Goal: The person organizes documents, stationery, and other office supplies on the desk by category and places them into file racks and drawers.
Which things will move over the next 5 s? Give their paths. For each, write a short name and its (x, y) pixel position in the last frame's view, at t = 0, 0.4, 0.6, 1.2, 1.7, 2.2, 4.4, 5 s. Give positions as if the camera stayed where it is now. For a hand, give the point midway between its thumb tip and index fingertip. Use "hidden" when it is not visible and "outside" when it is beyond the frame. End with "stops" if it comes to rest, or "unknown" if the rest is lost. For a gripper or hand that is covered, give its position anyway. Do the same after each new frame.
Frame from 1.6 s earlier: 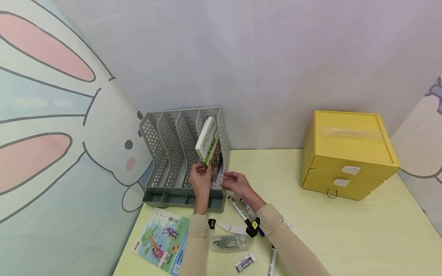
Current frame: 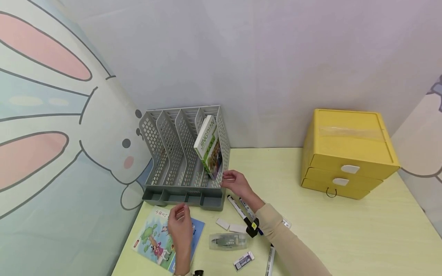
blue illustrated children's book: (163, 240) (163, 240) (163, 240) (163, 240) (170, 242) (167, 242) hidden (148, 227)
left hand: (183, 208) (166, 227) (157, 238) (146, 265) (154, 266) (158, 265) unknown

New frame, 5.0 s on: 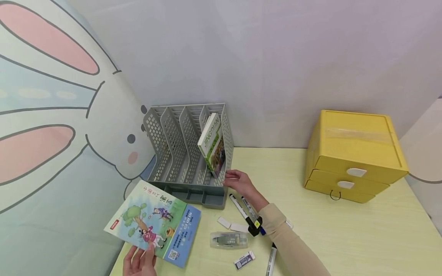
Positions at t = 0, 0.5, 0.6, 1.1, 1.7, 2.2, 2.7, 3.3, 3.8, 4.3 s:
blue illustrated children's book: (155, 222) (152, 205) (153, 200) (173, 176) (198, 159) (203, 154) (209, 146) (213, 141) stops
left hand: (138, 247) (139, 232) (143, 227) (162, 203) (186, 181) (194, 171) (201, 159) (209, 155) (213, 159) (212, 162)

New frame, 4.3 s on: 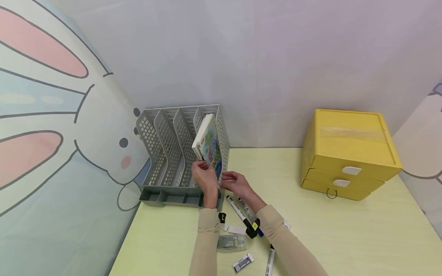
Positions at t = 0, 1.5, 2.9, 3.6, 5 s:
left hand: (208, 164) (209, 165) (267, 156) (301, 151) (330, 153)
right hand: (221, 180) (225, 180) (284, 179) (326, 183) (359, 174)

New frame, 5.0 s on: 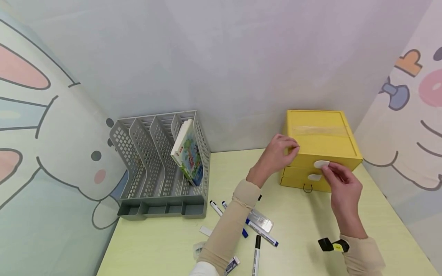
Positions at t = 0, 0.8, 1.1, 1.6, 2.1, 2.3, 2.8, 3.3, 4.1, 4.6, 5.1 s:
yellow drawer with white handle: (322, 163) (324, 173) (324, 176) (327, 181) (327, 184) stops
right hand: (328, 167) (333, 181) (334, 187) (336, 197) (337, 205) (337, 207) (349, 210) (376, 200) (373, 180) (368, 181) (368, 181)

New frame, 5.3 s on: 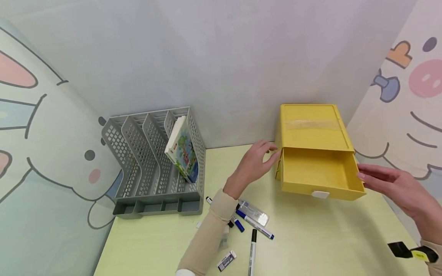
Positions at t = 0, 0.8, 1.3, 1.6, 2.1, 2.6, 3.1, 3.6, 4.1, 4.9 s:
clear plastic case with blue compass: (253, 212) (253, 212) (253, 212) (256, 214) (255, 212) (251, 208) (251, 199) (251, 190) (254, 176) (291, 158)
left hand: (280, 153) (267, 195) (262, 206) (258, 213) (256, 215) (254, 209) (253, 200) (252, 188) (253, 173) (288, 155)

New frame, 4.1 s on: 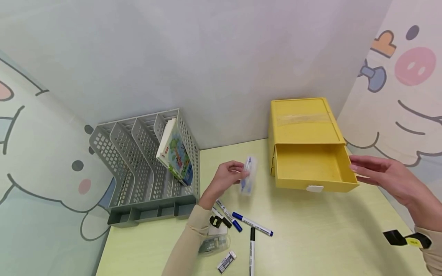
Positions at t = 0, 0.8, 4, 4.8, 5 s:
clear plastic case with blue compass: (248, 176) (280, 156) (335, 167) (332, 165) (332, 165)
left hand: (247, 172) (281, 151) (335, 163) (317, 154) (308, 158)

